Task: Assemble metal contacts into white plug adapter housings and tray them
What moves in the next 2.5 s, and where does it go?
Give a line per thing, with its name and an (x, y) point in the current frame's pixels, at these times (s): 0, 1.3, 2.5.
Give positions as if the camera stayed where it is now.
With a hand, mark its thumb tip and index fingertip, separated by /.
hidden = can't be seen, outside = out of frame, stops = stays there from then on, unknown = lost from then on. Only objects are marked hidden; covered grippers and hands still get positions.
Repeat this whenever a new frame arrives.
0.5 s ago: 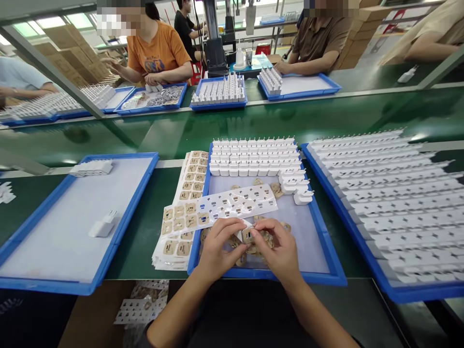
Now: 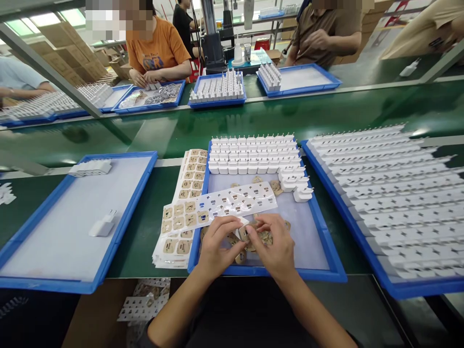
white plug adapter with tan sticker: (243, 232) (249, 235) (250, 239)
left hand: (243, 238)/(242, 226) (248, 241)/(247, 238) (248, 244)/(246, 236)
right hand: (251, 228)/(254, 221) (246, 239)/(242, 226) (256, 233)/(243, 224)

